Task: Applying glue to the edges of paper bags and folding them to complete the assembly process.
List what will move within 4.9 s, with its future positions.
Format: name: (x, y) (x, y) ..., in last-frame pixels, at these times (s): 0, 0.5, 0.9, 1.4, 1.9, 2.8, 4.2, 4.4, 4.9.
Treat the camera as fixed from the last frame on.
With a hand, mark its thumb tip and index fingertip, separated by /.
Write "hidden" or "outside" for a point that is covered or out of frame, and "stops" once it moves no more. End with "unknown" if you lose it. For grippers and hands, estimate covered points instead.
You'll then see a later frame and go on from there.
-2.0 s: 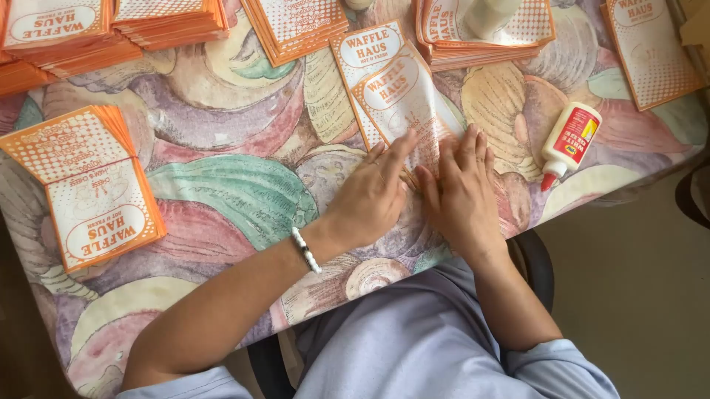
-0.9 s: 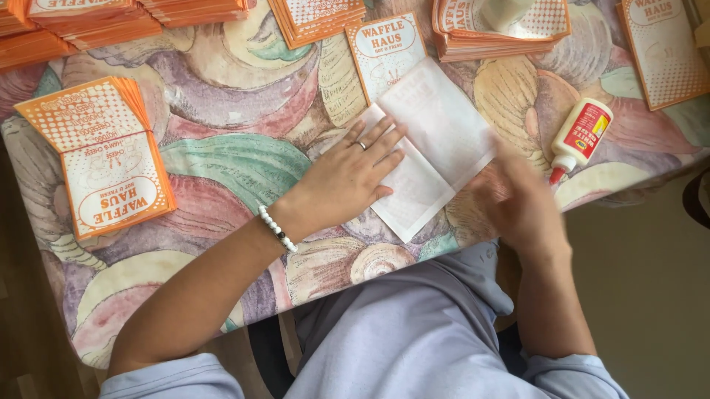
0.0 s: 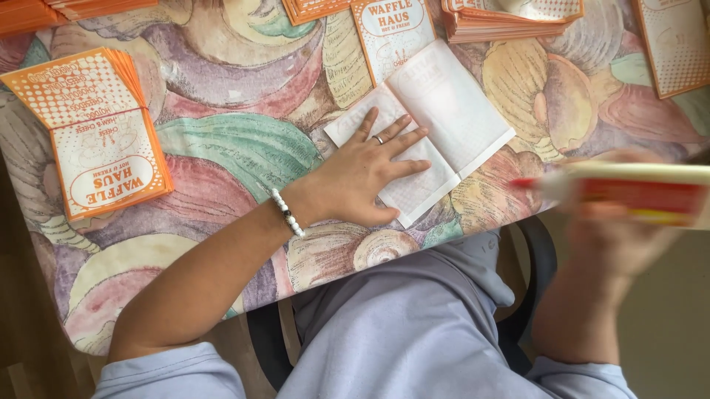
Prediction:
white glue bottle with red tip: (627, 194) (471, 217) (475, 223) (476, 218) (483, 214) (523, 187) (500, 223) (480, 223) (473, 226)
orange and white Waffle Haus paper bag: (420, 133) (421, 132) (421, 132) (420, 131) (421, 130) (421, 129) (436, 127) stops
left hand: (396, 216)/(430, 165) (407, 219)/(428, 166) (403, 220)/(428, 168) (407, 219)/(427, 167) (404, 219)/(428, 167) (403, 216)/(429, 166) (435, 203)/(458, 171) (435, 201)/(458, 169) (424, 208)/(452, 173)
right hand: (593, 210)/(654, 172) (432, 215)/(445, 202) (439, 221)/(450, 206) (441, 214)/(454, 206) (454, 205)/(465, 196) (503, 167)/(517, 169) (471, 214)/(488, 200) (449, 216)/(468, 203) (444, 218)/(465, 205)

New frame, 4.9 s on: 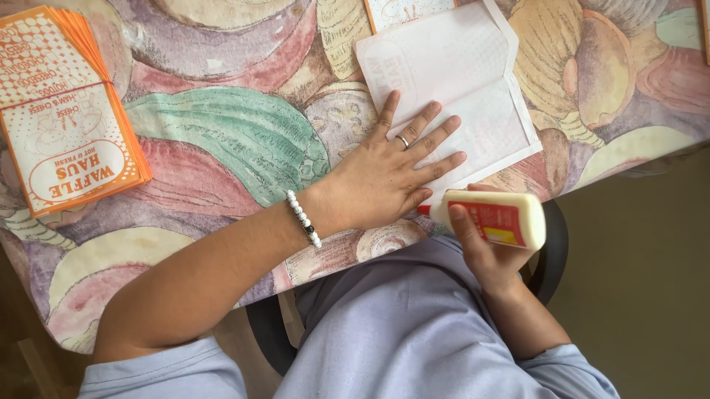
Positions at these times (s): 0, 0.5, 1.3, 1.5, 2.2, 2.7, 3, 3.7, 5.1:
white glue bottle with red tip: (491, 218) (537, 196) (604, 169) (636, 165) (675, 140) (632, 99) outside stops
orange and white Waffle Haus paper bag: (448, 102) (449, 101) (447, 101) (447, 102) (447, 100) (450, 115) (450, 113) (476, 195) (513, 160)
left hand: (434, 194)/(466, 155) (435, 194)/(467, 156) (432, 196)/(468, 156) (432, 197)/(467, 157) (434, 196)/(467, 156) (424, 172)/(445, 174) (431, 181)/(439, 182) (422, 66)/(422, 82) (472, 152)/(485, 133)
right hand: (457, 205)/(480, 191) (495, 186)/(514, 179) (560, 152)/(580, 152) (583, 149)/(603, 151) (624, 126)/(628, 125) (610, 99)/outside (482, 112)/(511, 99) (517, 205)/(528, 208) (520, 188)/(651, 82)

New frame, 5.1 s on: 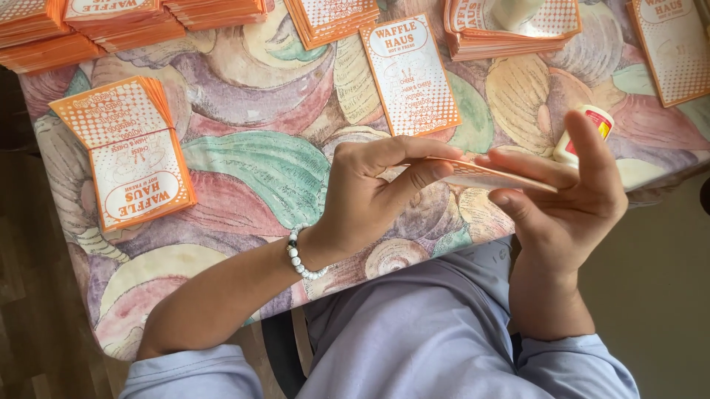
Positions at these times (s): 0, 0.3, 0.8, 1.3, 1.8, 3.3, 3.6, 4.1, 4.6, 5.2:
orange and white Waffle Haus paper bag: (483, 175) (479, 175) (476, 175) (470, 143) (476, 173) (471, 157) (429, 152) (452, 149) (456, 150) (458, 153)
left hand: (446, 167)/(456, 153) (446, 164)/(455, 155) (446, 168)/(455, 157) (413, 133)/(420, 119) (432, 137)/(434, 138) (413, 121)/(424, 129) (418, 129)/(425, 127) (403, 112)/(414, 122) (399, 111)/(404, 127) (398, 111)/(378, 147)
right hand: (494, 200)/(581, 116) (513, 181)/(600, 122) (505, 173)/(549, 132) (493, 191)/(519, 104) (509, 182)/(567, 99) (577, 111)/(561, 95) (428, 131)/(433, 126) (534, 129)/(534, 127) (531, 130)/(545, 106) (524, 158)/(558, 85)

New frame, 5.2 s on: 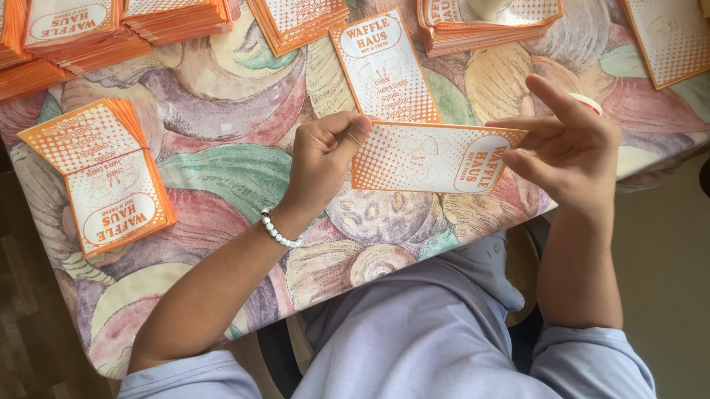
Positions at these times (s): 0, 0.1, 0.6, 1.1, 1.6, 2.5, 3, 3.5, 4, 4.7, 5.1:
white glue bottle with red tip: (581, 109) (581, 109) (581, 109) (595, 107) (575, 116) (560, 125) (555, 133) (634, 127) (584, 119) stops
orange and white Waffle Haus paper bag: (433, 156) (433, 156) (421, 183) (413, 184) (415, 182) (415, 183) (413, 183) (412, 183) (414, 183) (495, 151) (640, 30)
left hand: (367, 118)/(349, 156) (368, 119)/(359, 154) (419, 170)/(436, 156) (446, 171)/(475, 167) (444, 170)/(462, 169) (444, 170)/(466, 165) (443, 170)/(464, 163) (445, 173)/(474, 159) (432, 189)/(452, 134) (471, 131)/(463, 137) (389, 121)/(392, 86)
right hand: (503, 157)/(533, 79) (494, 151)/(525, 84) (578, 127)/(627, 118) (564, 126)/(573, 121) (527, 133)/(540, 141) (520, 133)/(536, 143) (519, 138)/(537, 149) (616, 120)/(615, 134) (571, 120)/(671, 95) (503, 200)/(598, 164) (706, 11)/(693, 12)

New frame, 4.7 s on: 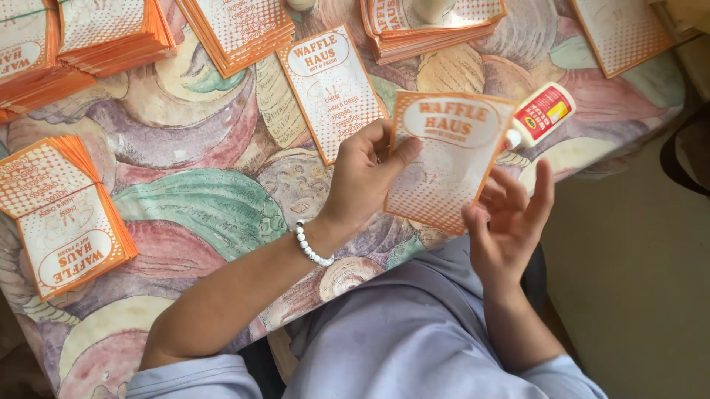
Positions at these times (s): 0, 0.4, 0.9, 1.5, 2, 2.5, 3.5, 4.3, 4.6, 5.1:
white glue bottle with red tip: (540, 116) (540, 116) (540, 116) (540, 116) (540, 116) (540, 116) (533, 114) (658, 126) (618, 180) (421, 224)
orange and white Waffle Haus paper bag: (446, 160) (588, 21) outside outside (600, 26) stops
orange and white Waffle Haus paper bag: (332, 92) (334, 93) (350, 119) (362, 134) (372, 137) (368, 133) (363, 158) (357, 153) (372, 162) (378, 160)
left hand: (421, 141)/(416, 147) (345, 134)/(343, 100) (361, 174)/(354, 135) (365, 188)/(364, 150) (371, 185)/(369, 155) (369, 179)/(350, 148) (359, 205)/(366, 167) (340, 199)/(371, 165) (382, 214)/(393, 172) (353, 230)/(393, 177)
right hand: (462, 205)/(548, 164) outside/(638, 0) (594, 1)/(609, 13) outside (391, 172)/(431, 133) (393, 173)/(391, 140) (528, 112)/(587, 106) (651, 122)/outside (579, 158)/(656, 173) (389, 233)/(406, 212)

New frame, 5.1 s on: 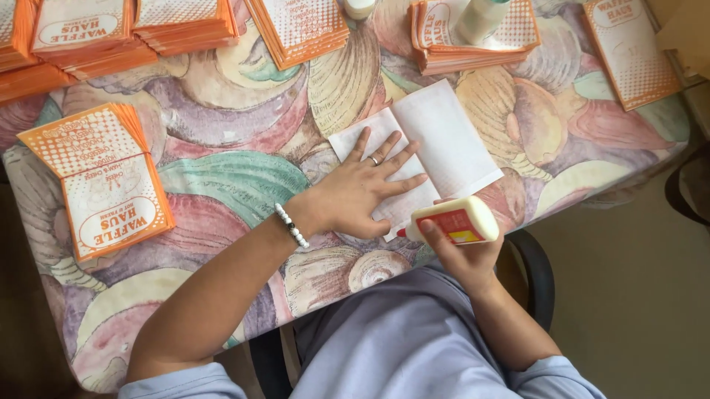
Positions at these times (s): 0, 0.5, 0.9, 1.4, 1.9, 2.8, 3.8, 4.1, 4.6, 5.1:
white glue bottle with red tip: (453, 223) (473, 218) (472, 219) (476, 218) (485, 211) (491, 211) (571, 188) (532, 210) (464, 237) (485, 217)
orange and white Waffle Haus paper bag: (416, 160) (417, 159) (415, 157) (414, 157) (414, 156) (413, 154) (374, 187) (383, 168) stops
left hand: (384, 224)/(428, 177) (385, 228)/(428, 178) (385, 227)/(427, 177) (384, 228)/(426, 177) (382, 227)/(426, 176) (383, 228)/(426, 176) (392, 215)/(406, 172) (387, 184)/(424, 164) (402, 239)/(417, 199) (400, 242)/(417, 199)
right hand: (421, 229)/(440, 210) (448, 220)/(465, 204) (451, 219)/(464, 205) (456, 221)/(469, 206) (467, 211)/(484, 199) (474, 212)/(488, 203) (557, 175)/(559, 182) (514, 201)/(554, 183) (439, 232)/(450, 222) (464, 205)/(479, 212)

